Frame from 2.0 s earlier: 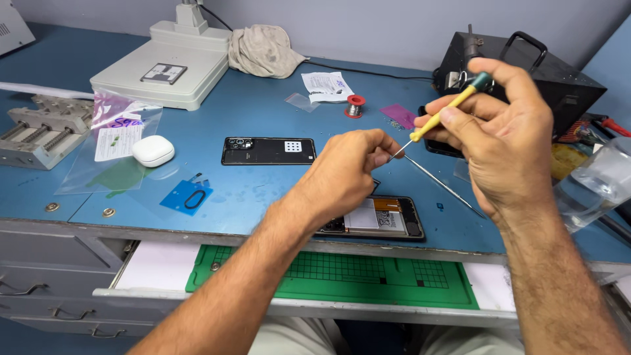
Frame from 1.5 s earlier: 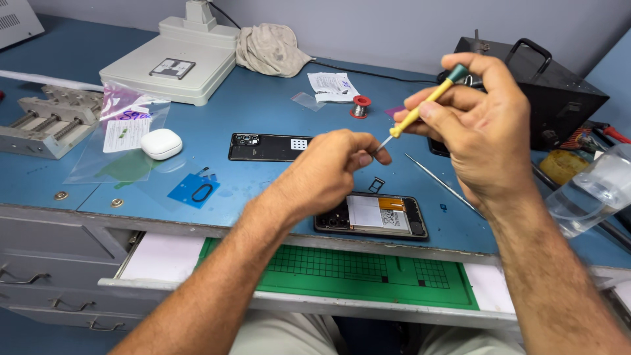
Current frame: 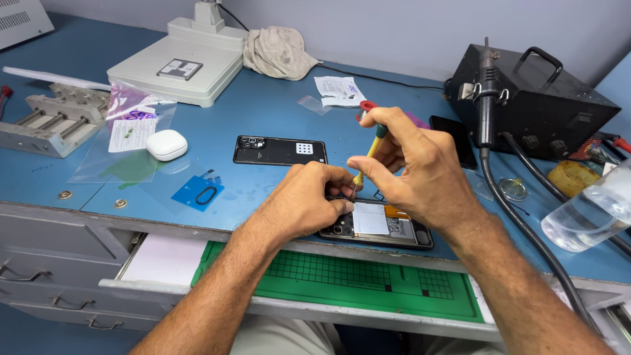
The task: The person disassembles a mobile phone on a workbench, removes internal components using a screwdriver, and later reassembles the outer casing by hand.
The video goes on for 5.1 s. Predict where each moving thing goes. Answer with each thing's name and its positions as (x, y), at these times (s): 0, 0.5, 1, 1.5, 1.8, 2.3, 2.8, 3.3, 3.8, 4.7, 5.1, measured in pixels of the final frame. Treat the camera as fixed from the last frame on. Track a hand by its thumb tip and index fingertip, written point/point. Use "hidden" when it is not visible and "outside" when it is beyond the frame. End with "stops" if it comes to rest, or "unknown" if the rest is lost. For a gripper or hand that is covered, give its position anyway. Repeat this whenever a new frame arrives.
yellow screwdriver with green cap: (370, 157) (368, 161) (366, 161) (368, 164) (370, 160) (466, 131) (537, 145) (442, 110) (409, 113) (407, 121) (412, 122)
left hand: (349, 208)/(352, 191) (348, 211)/(353, 174) (349, 209)/(352, 178) (349, 210)/(352, 177) (349, 214)/(351, 175) (354, 191)/(354, 166) (395, 175)/(405, 167) (368, 124)/(381, 133) (344, 140)/(362, 149) (357, 148)/(370, 160) (357, 144)/(373, 158)
right hand: (361, 157)/(364, 124) (364, 147)/(359, 115) (356, 163)/(354, 116) (364, 154)/(361, 115) (368, 146)/(363, 109) (479, 117)/(496, 85) (555, 129)/(581, 103) (456, 91)/(469, 67) (418, 96)/(429, 71) (423, 106)/(426, 71) (430, 107)/(436, 71)

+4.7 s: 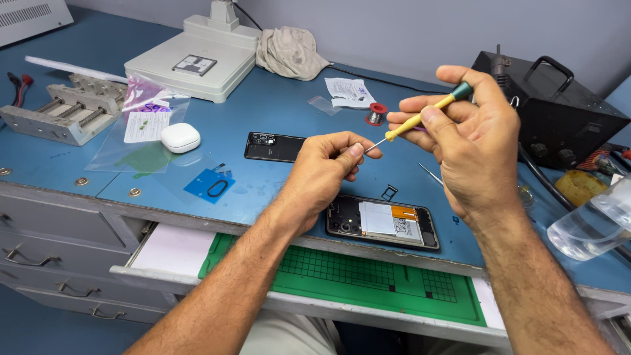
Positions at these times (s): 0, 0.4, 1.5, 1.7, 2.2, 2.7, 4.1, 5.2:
yellow screwdriver with green cap: (417, 119) (423, 120) (388, 167) (387, 168) (386, 170) (381, 169) (403, 144) (389, 184)
left hand: (367, 144)/(378, 157) (367, 141)/(382, 156) (351, 202)/(373, 163) (352, 202)/(372, 163) (337, 165)/(345, 144) (358, 160)/(362, 150) (363, 197)/(368, 189) (348, 215)/(372, 192)
right hand: (433, 105)/(438, 72) (441, 106)/(449, 72) (395, 158)/(385, 133) (394, 162)/(384, 137) (380, 162)/(373, 124) (376, 161)/(371, 118) (412, 122)/(413, 91) (391, 172)/(384, 148)

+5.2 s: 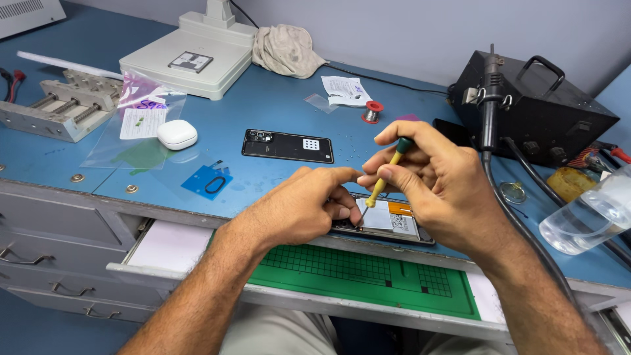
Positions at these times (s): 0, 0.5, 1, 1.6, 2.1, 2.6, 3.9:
yellow screwdriver with green cap: (385, 179) (379, 184) (376, 189) (380, 193) (377, 190) (377, 188) (367, 127)
left hand: (344, 210)/(367, 188) (346, 211)/(362, 191) (343, 157)/(344, 141) (344, 151)/(357, 143) (315, 164)/(328, 153) (322, 172)/(334, 165) (331, 169)/(338, 158)
right hand: (387, 167)/(379, 143) (380, 178)/(369, 147) (374, 181)/(371, 135) (365, 186)/(365, 138) (372, 180)/(369, 129) (372, 189)/(367, 135) (370, 121)/(366, 86)

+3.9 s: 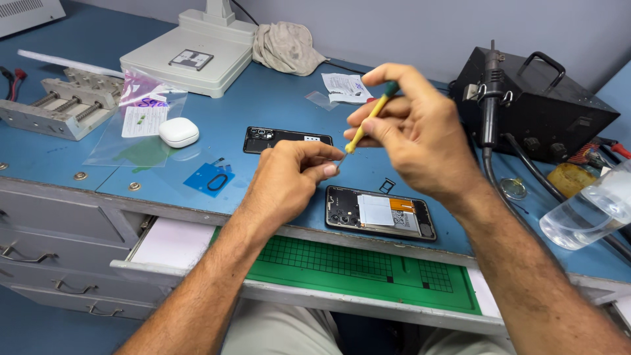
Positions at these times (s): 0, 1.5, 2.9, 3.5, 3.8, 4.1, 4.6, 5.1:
yellow screwdriver with green cap: (367, 124) (341, 147) (467, 120) (399, 111) (386, 125) (355, 152) (345, 159) (345, 161)
left hand: (332, 166)/(338, 155) (333, 197)/(325, 157) (352, 129)/(361, 124) (345, 144)/(355, 145) (341, 166)/(349, 160) (324, 189)/(333, 173) (320, 189)/(327, 173) (335, 139)/(337, 129)
right hand: (370, 118)/(366, 83) (333, 136)/(326, 94) (476, 105)/(491, 72) (411, 92)/(416, 57) (390, 111)/(387, 85) (358, 140)/(350, 120) (341, 153)/(337, 125) (335, 154)/(327, 109)

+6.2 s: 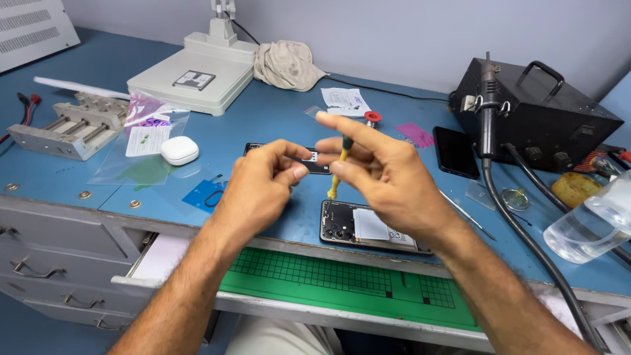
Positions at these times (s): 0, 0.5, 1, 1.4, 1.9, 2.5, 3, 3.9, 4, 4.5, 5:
yellow screwdriver with green cap: (338, 174) (364, 154) (359, 156) (344, 180) (338, 188) (342, 188) (340, 191) (369, 155) (372, 150) (360, 156) (342, 184)
left hand: (303, 167)/(307, 155) (327, 200)/(336, 191) (330, 206)/(339, 200) (323, 215)/(336, 211) (318, 218)/(331, 213) (339, 153)/(331, 144) (344, 158)/(339, 151) (326, 193)/(336, 187) (332, 196)/(342, 192) (330, 203)/(340, 202) (320, 225)/(333, 196)
right hand: (333, 166)/(322, 121) (365, 137)/(364, 109) (364, 146)/(357, 110) (348, 164)/(336, 146) (338, 180)/(325, 154) (333, 180)/(327, 129) (333, 187)/(322, 137) (369, 135)/(370, 100) (379, 128)/(380, 97) (366, 137)/(363, 105) (342, 172)/(332, 152)

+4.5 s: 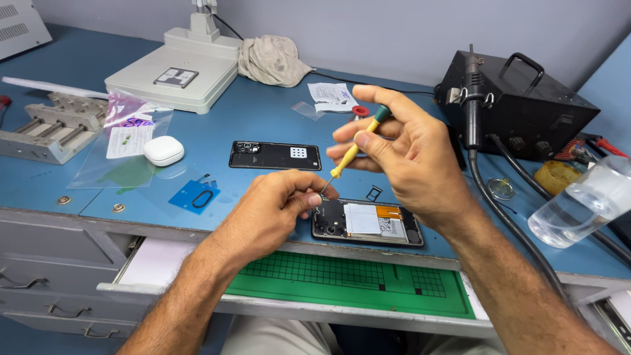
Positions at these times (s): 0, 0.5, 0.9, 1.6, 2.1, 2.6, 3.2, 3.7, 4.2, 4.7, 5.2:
yellow screwdriver with green cap: (353, 151) (335, 180) (328, 189) (329, 187) (331, 187) (333, 186) (355, 148) (357, 130) (342, 171) (339, 177) (342, 184)
left hand: (323, 199)/(334, 198) (314, 222)/(326, 192) (312, 221)/(324, 200) (352, 149)/(350, 145) (345, 149)/(344, 130) (292, 172)/(293, 160) (319, 199)/(330, 195) (326, 181)/(337, 181) (317, 207)/(330, 185) (317, 208)/(328, 187) (335, 153)/(339, 143)
right hand: (358, 132)/(355, 100) (335, 168)/(324, 147) (327, 180)/(305, 148) (319, 183)/(309, 135) (323, 190)/(312, 132) (328, 182)/(316, 132) (361, 131)/(360, 90) (360, 117)/(360, 75) (345, 162)/(338, 137) (341, 172)/(327, 144) (328, 180)/(324, 128)

